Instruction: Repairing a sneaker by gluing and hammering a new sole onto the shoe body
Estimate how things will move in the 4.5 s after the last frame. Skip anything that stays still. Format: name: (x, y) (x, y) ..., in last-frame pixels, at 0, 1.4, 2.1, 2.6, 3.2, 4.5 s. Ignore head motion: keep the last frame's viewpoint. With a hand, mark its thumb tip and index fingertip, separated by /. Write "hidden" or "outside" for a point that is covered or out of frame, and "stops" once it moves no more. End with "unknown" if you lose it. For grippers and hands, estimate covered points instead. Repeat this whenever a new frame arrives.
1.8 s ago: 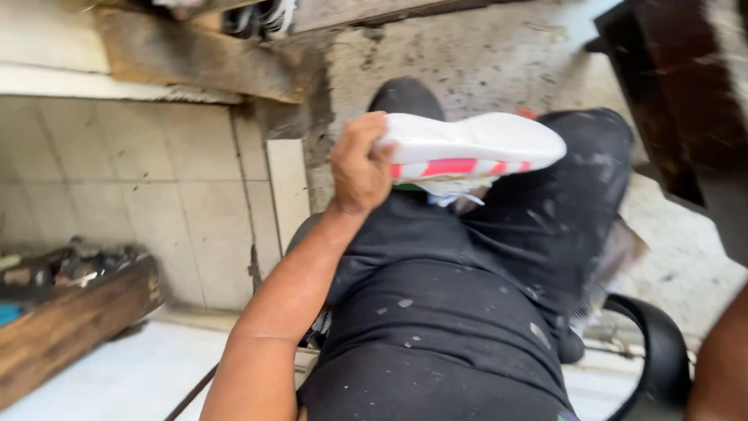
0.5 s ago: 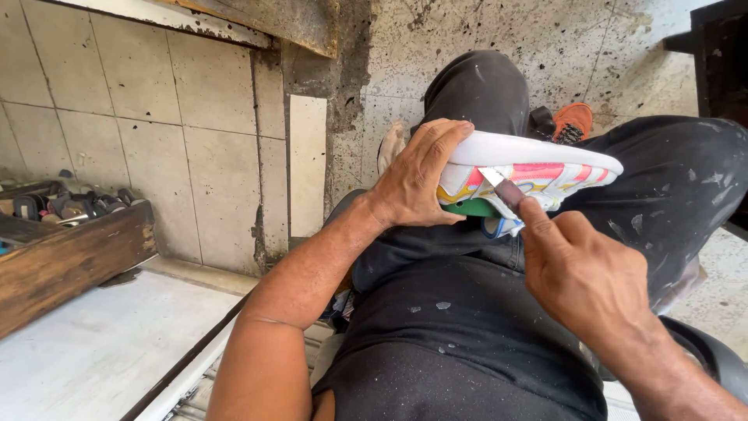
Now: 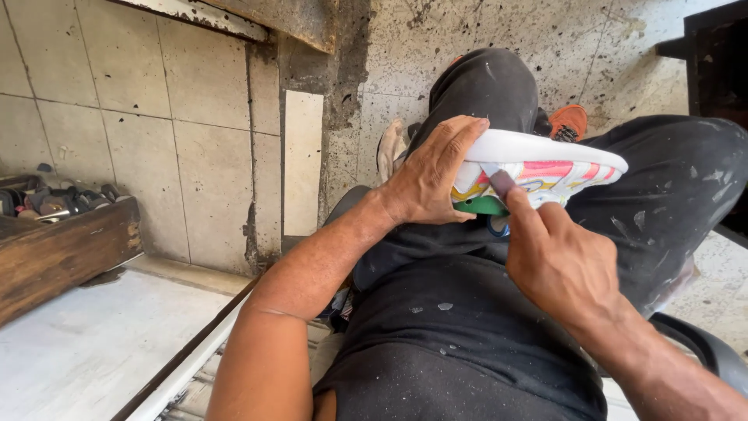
small knife with reddish handle: (503, 185) (565, 184) (555, 197) (544, 194) (527, 189) (595, 205)
left hand: (477, 218)/(484, 124) (494, 148)/(508, 121) (481, 168)/(518, 126) (467, 181)/(505, 140) (471, 176)/(508, 134) (482, 164)/(504, 144)
right hand: (516, 219)/(510, 187) (587, 226)/(564, 179) (563, 224)/(559, 193) (556, 224)/(552, 194) (543, 222)/(536, 190) (613, 245)/(613, 210)

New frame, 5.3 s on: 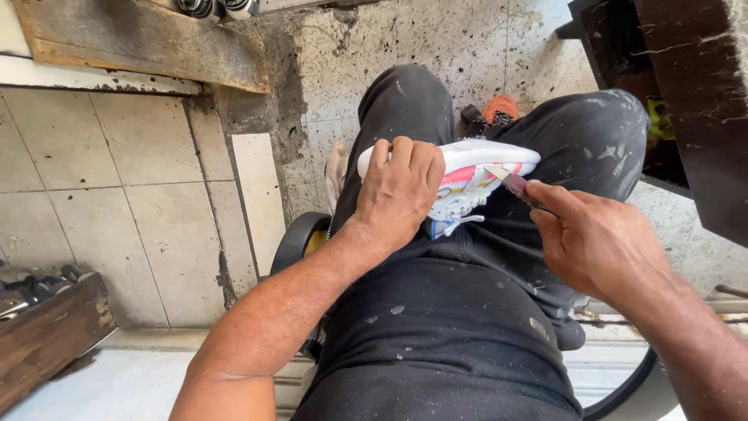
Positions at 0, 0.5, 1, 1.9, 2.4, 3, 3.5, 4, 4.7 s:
white sneaker with pink stripes: (458, 175) (456, 173) (458, 174) (462, 174) (465, 175) (456, 177) (463, 171) (461, 176) (441, 171)
small knife with reddish handle: (515, 185) (514, 183) (507, 174) (504, 181) (507, 191) (496, 182) (492, 184) (541, 202) (522, 186)
left hand: (411, 164)/(427, 152) (414, 162)/(427, 155) (425, 161)/(433, 147) (423, 175)/(443, 156) (429, 172)/(446, 155) (419, 180)/(439, 161) (424, 176)/(446, 151) (415, 192)/(443, 158) (492, 183)/(477, 158)
right hand: (541, 215)/(529, 185) (534, 215)/(519, 181) (533, 201)/(520, 175) (529, 209)/(518, 178) (522, 217)/(521, 189) (520, 206)/(504, 180) (507, 209)/(499, 183) (566, 237)/(562, 204) (540, 219)/(537, 190)

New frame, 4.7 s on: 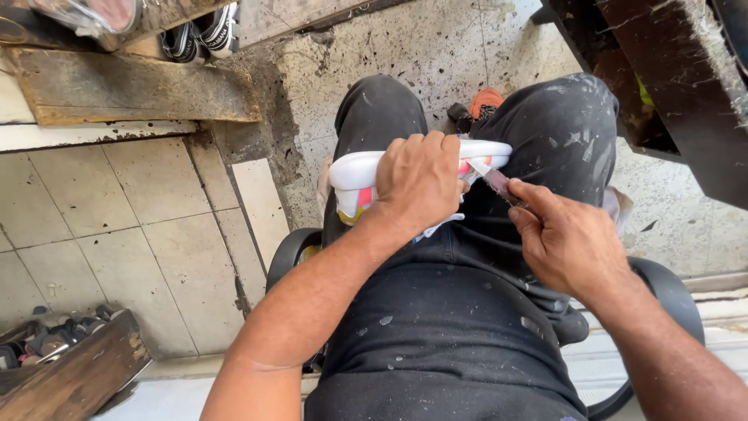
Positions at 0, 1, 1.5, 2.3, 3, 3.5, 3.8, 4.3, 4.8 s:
white sneaker with pink stripes: (415, 178) (418, 178) (417, 177) (449, 195) (463, 184) (461, 179) stops
small knife with reddish handle: (497, 181) (567, 198) (566, 220) (563, 202) (493, 212) (488, 203) (480, 197) stops
left hand: (467, 182)/(447, 160) (470, 187)/(451, 167) (475, 185)/(454, 156) (385, 256)/(379, 178) (425, 229)/(423, 173) (450, 230)/(431, 171) (448, 227)/(430, 172) (447, 223)/(432, 165) (448, 217)/(434, 172)
right hand: (517, 213)/(513, 184) (566, 225)/(562, 199) (547, 237)/(553, 224) (515, 215)/(558, 217) (513, 244)/(507, 212) (505, 231)/(498, 207) (510, 229)/(488, 199) (491, 223)/(479, 202) (494, 212)/(478, 191)

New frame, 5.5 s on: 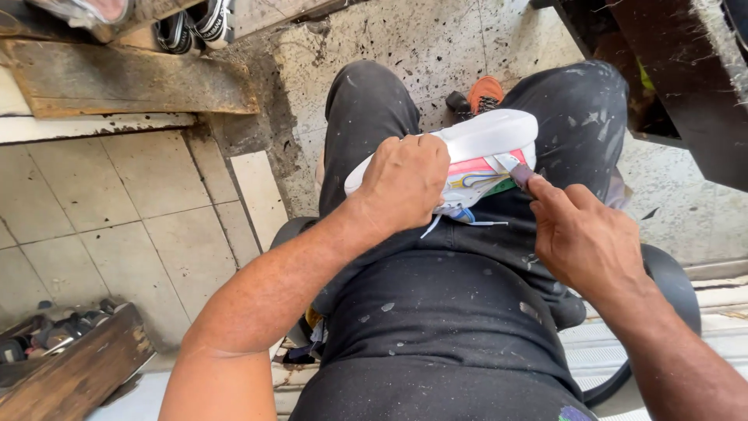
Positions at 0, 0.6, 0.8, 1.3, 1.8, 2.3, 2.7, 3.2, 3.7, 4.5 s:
white sneaker with pink stripes: (462, 161) (440, 159) (446, 163) (442, 150) (465, 147) (471, 157) (475, 166) (479, 202) (471, 187) (473, 188)
small knife with reddish handle: (521, 177) (637, 170) outside outside outside hidden hidden hidden hidden hidden
steel cobbler's hammer: hidden hidden outside outside outside (722, 231) (623, 248) (573, 228) (540, 214) (572, 197)
left hand: (438, 199)/(436, 162) (486, 196)/(465, 140) (473, 203)/(455, 147) (462, 163)/(458, 163) (498, 172)/(501, 166) (491, 176)/(437, 143) (480, 139)/(468, 113) (476, 167)/(475, 136) (471, 158)/(465, 128) (471, 159)/(466, 128)
right hand: (540, 210)/(532, 178) (625, 186)/(625, 159) outside outside outside outside (611, 254)/(591, 215) (548, 227)/(542, 202) (499, 202)/(493, 188) (531, 203)/(527, 181)

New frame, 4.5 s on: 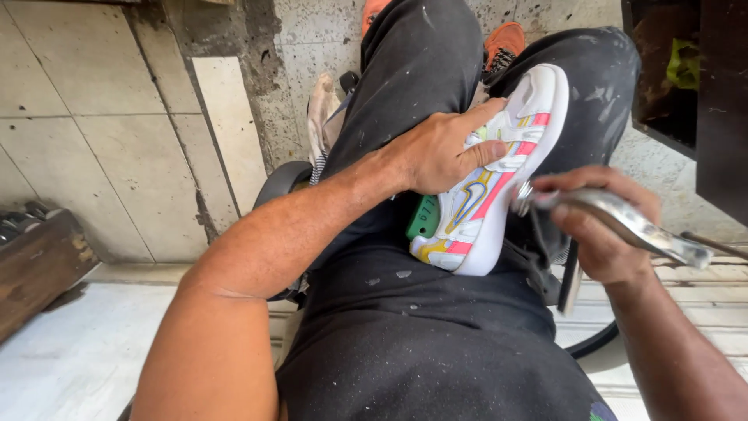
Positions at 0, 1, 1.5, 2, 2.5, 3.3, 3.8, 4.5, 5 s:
white sneaker with pink stripes: (491, 173) (476, 173) (472, 171) (488, 159) (497, 156) (504, 139) (498, 146) (490, 137) (505, 146)
steel cobbler's hammer: (602, 216) (539, 307) (532, 292) (615, 268) (611, 270) (611, 264) (572, 282) (612, 180) (591, 242)
left hand: (502, 145)/(498, 98) (493, 147)/(477, 107) (492, 147)/(476, 109) (467, 129)/(452, 98) (515, 257)/(525, 215) (547, 216)/(540, 182) (538, 216)/(535, 178) (520, 213)/(514, 194) (515, 228)/(524, 174)
right hand: (555, 211)/(557, 185) (493, 281)/(493, 267) (482, 267)/(484, 254) (596, 269)/(593, 237) (579, 260)/(589, 235) (567, 243)/(577, 225) (538, 248)/(545, 237) (558, 190)/(554, 172) (593, 236)/(563, 238)

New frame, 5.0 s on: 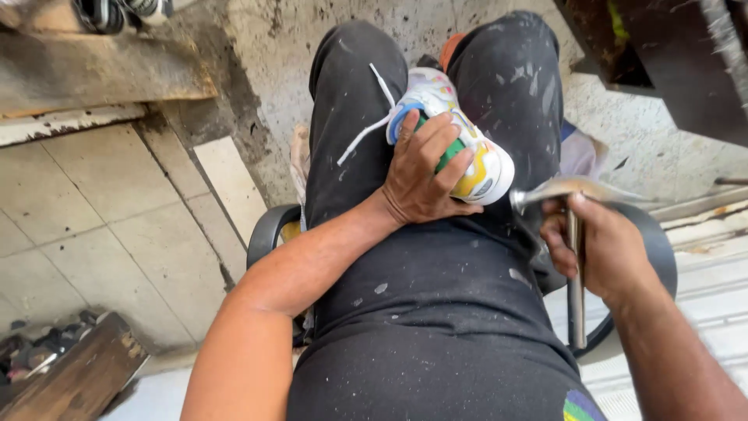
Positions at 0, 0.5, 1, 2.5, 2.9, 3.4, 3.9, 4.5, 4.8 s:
white sneaker with pink stripes: (448, 136) (483, 128) (484, 120) (473, 142) (481, 137) (490, 119) (468, 133) (449, 135) (450, 135)
steel cobbler's hammer: (573, 205) (706, 294) (633, 224) (642, 186) (653, 162) (656, 146) (630, 204) (600, 191) (602, 186)
left hand: (486, 209)/(471, 155) (530, 184)/(553, 99) (541, 172)/(560, 91) (527, 186)/(529, 127) (521, 184)/(520, 125) (538, 169)/(536, 96) (512, 207)/(523, 78) (534, 149)/(508, 70) (525, 164)/(505, 74)
right hand: (573, 198)/(546, 210) (659, 282)/(736, 243) (590, 215)/(589, 194) (611, 198)/(593, 174) (619, 184)/(590, 159) (612, 158)/(592, 135) (594, 203)/(588, 174) (549, 175)/(552, 162) (550, 173)/(552, 157)

